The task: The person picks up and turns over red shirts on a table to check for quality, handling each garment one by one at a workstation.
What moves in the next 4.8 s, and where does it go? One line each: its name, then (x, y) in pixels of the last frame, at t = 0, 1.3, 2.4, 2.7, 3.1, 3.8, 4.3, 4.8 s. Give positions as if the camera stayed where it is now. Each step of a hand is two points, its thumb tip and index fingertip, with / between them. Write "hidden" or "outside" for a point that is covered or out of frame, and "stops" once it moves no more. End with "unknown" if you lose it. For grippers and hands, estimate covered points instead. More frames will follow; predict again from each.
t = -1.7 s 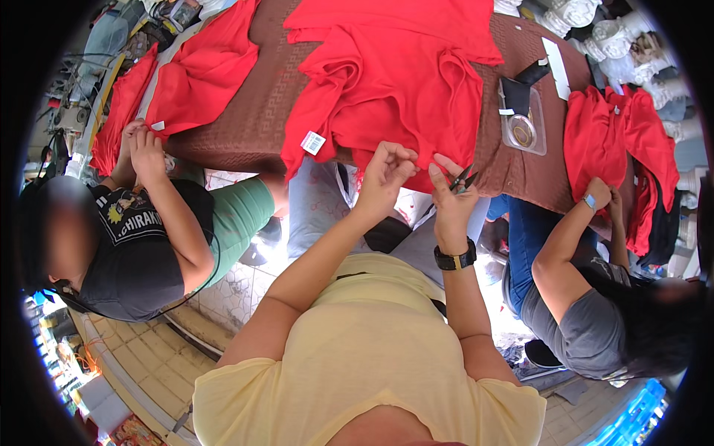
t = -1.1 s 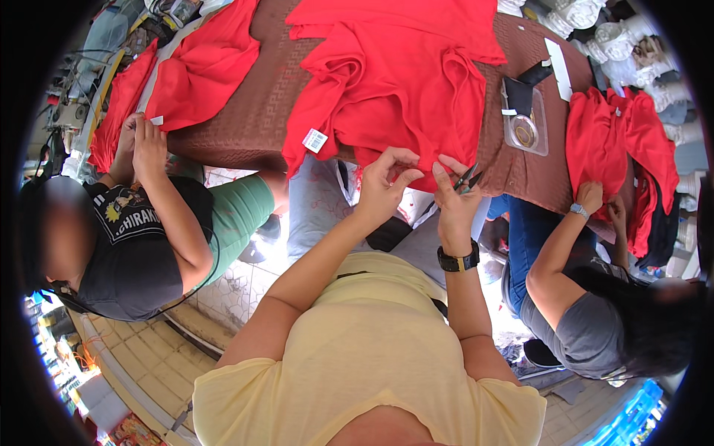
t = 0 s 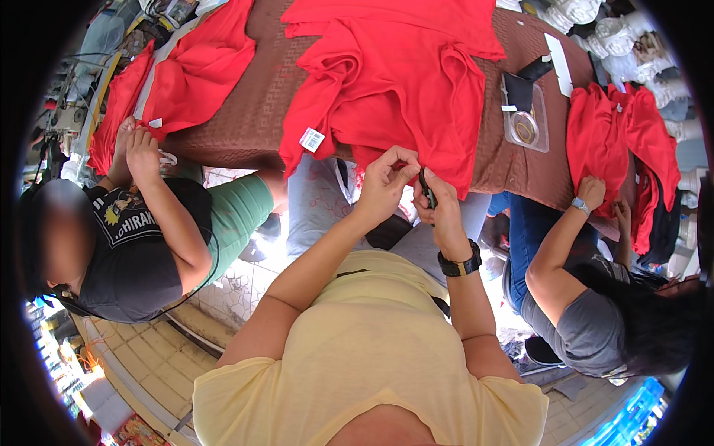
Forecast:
black thread snips: (427, 190) (427, 171) (480, 150) (453, 122) (465, 138) (462, 159) (465, 161) (464, 169)
left hand: (419, 170)/(415, 169) (422, 155)/(422, 157) (438, 160)/(435, 144) (427, 134)/(427, 126) (398, 142)/(399, 140) (422, 142)/(417, 143) (408, 146)/(404, 143) (418, 145)/(418, 141)
right hand: (431, 168)/(421, 195) (437, 170)/(424, 187) (458, 154)/(457, 146) (452, 139)/(441, 129) (439, 130)/(439, 119) (431, 151)/(436, 143) (432, 152)/(438, 143) (433, 156)/(440, 150)

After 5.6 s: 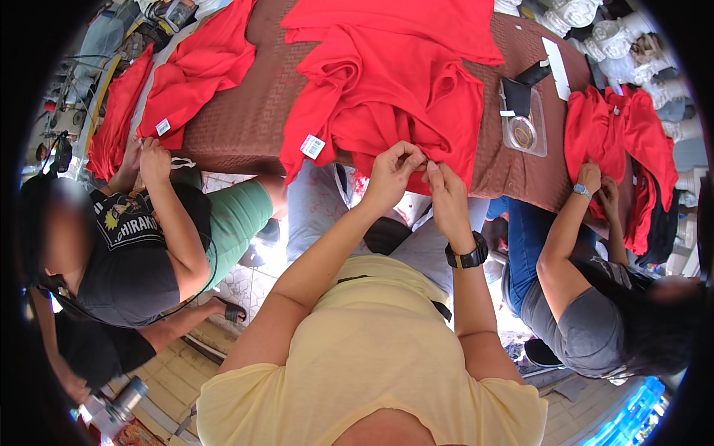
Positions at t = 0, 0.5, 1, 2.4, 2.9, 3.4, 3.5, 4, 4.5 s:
red shirt with barcode tag: (390, 106) (389, 109) (395, 99) (385, 106) (382, 108) (375, 94) (377, 90) (375, 96) (379, 98)
black thread snips: (430, 169) (451, 161) (474, 152) hidden (381, 231) (348, 118) (360, 107) (418, 133) (396, 149)
left hand: (419, 154)/(423, 158) (394, 225)/(392, 211) (410, 110)/(429, 111) (266, 126)/(245, 114) (274, 145)/(254, 135) (260, 126)/(247, 119) (282, 125)/(264, 115) (373, 111)/(376, 115) (380, 127)/(381, 131)
right hand: (432, 163)/(427, 177) (464, 159)/(457, 176) (453, 145)/(449, 141) (471, 129)/(480, 129) (378, 236)/(376, 227) (321, 117)/(327, 110) (329, 108)/(332, 103) (390, 127)/(390, 114) (399, 132)/(391, 158)

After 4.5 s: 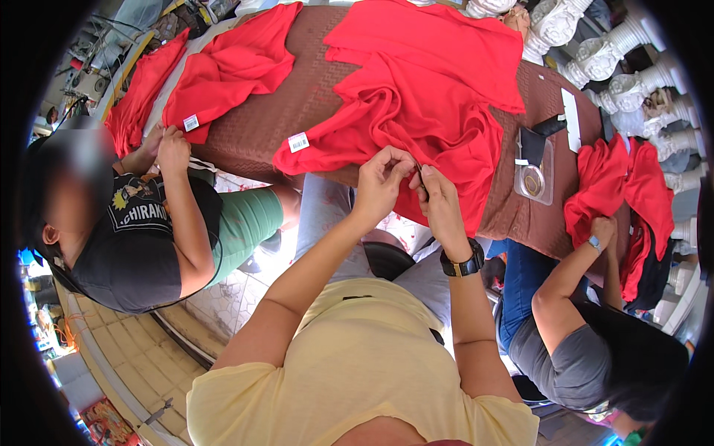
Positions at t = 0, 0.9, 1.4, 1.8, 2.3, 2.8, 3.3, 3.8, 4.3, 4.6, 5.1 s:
red shirt with barcode tag: (411, 132) (410, 132) (418, 136) (419, 146) (411, 133) (392, 136) (420, 159) (399, 138) (399, 147) stops
black thread snips: (422, 184) (451, 183) (494, 169) (521, 160) (504, 127) (518, 128) (534, 130) (432, 176) (453, 195) (438, 229) (416, 224)
left hand: (410, 160)/(410, 164) (377, 150)/(369, 144) (404, 168)/(405, 149) (369, 103)/(374, 89) (460, 118)/(460, 104) (366, 105)/(354, 103) (373, 103)/(361, 93) (393, 163)/(383, 140) (402, 186)/(405, 177) (411, 197)/(415, 191) (403, 201)/(402, 196)
right hand: (427, 168)/(415, 191) (427, 169)/(435, 167) (486, 153)/(499, 151) (496, 150)/(502, 148) (493, 112)/(499, 110) (423, 160)/(431, 142) (519, 122)/(520, 106) (409, 162)/(416, 154) (432, 184)/(428, 188) (417, 210)/(423, 208) (424, 205)/(407, 226)

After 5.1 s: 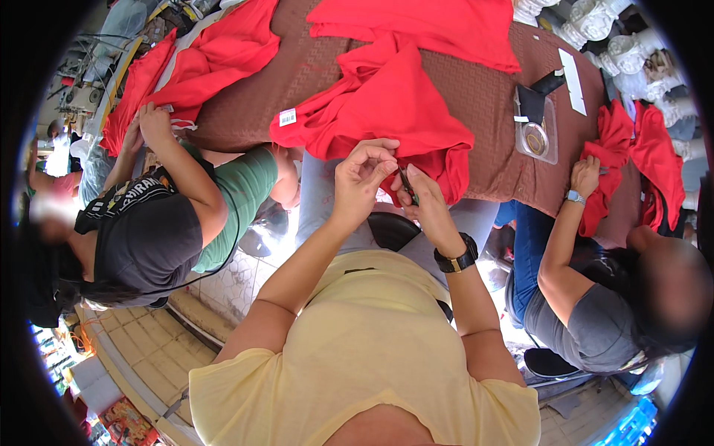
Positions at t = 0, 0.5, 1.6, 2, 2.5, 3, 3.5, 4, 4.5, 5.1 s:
black thread snips: (408, 186) (403, 175) (481, 166) (484, 163) (475, 164) (464, 170) (466, 157) (494, 122) (451, 113) (435, 127)
left hand: (393, 163)/(392, 158) (393, 170)/(394, 167) (373, 212)/(372, 214) (404, 182)/(393, 171) (387, 77)/(380, 70) (405, 78)/(398, 70) (413, 74)/(411, 73) (402, 128)/(387, 119) (403, 102)/(399, 88) (388, 112)/(387, 106)
right hand: (415, 166)/(400, 189) (405, 155)/(400, 183) (470, 150)/(468, 163) (469, 146)/(468, 152) (457, 153)/(459, 161) (442, 159)/(447, 161) (446, 140)/(450, 154) (466, 102)/(468, 117) (428, 104)/(432, 84) (413, 114)/(413, 108)

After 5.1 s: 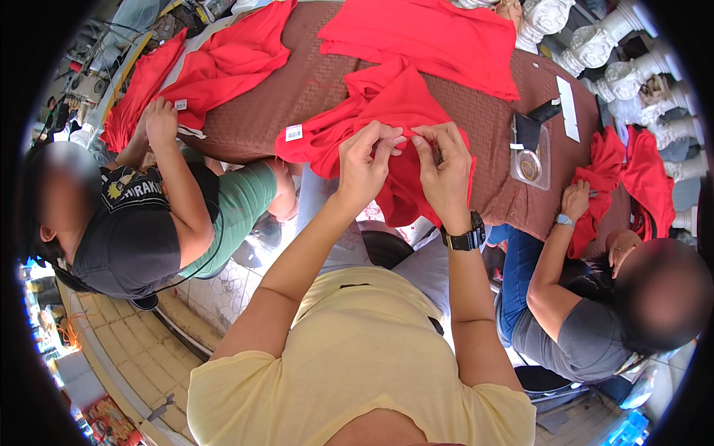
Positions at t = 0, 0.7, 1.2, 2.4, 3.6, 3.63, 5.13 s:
black thread snips: (438, 154) (422, 173) (440, 177) (472, 172) (444, 186) stops
left hand: (395, 136)/(394, 131) (410, 156)/(406, 155) (414, 149)/(407, 129) (443, 155)/(443, 154) (438, 162)/(437, 163) (438, 162)/(437, 162) (435, 170)/(436, 171)
right hand: (419, 140)/(419, 134) (428, 154)/(413, 180) (417, 161)/(435, 157) (458, 161)/(453, 171) (448, 176)/(436, 194) (450, 176)/(439, 191) (450, 173)/(433, 190)

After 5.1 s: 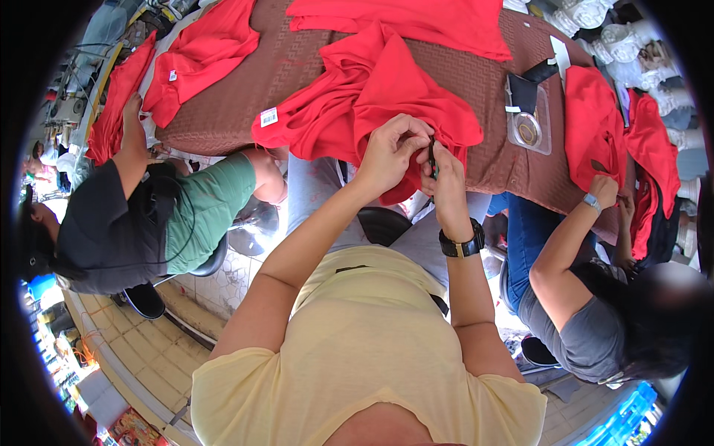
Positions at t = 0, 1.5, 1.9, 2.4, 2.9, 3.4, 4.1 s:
black thread snips: (432, 157) (470, 168) (460, 167) (461, 164) (426, 167) (421, 163) (463, 171)
left hand: (423, 140)/(424, 141) (428, 148)/(427, 136) (428, 146)/(430, 141) (418, 136)/(420, 143) (420, 139)/(421, 147) (419, 141)/(418, 146) (422, 174)/(428, 157)
right hand: (440, 142)/(423, 162) (449, 147)/(461, 145) (436, 149)/(446, 148) (431, 154)/(439, 149) (434, 157)/(418, 174) (426, 150)/(415, 171) (444, 171)/(445, 161)

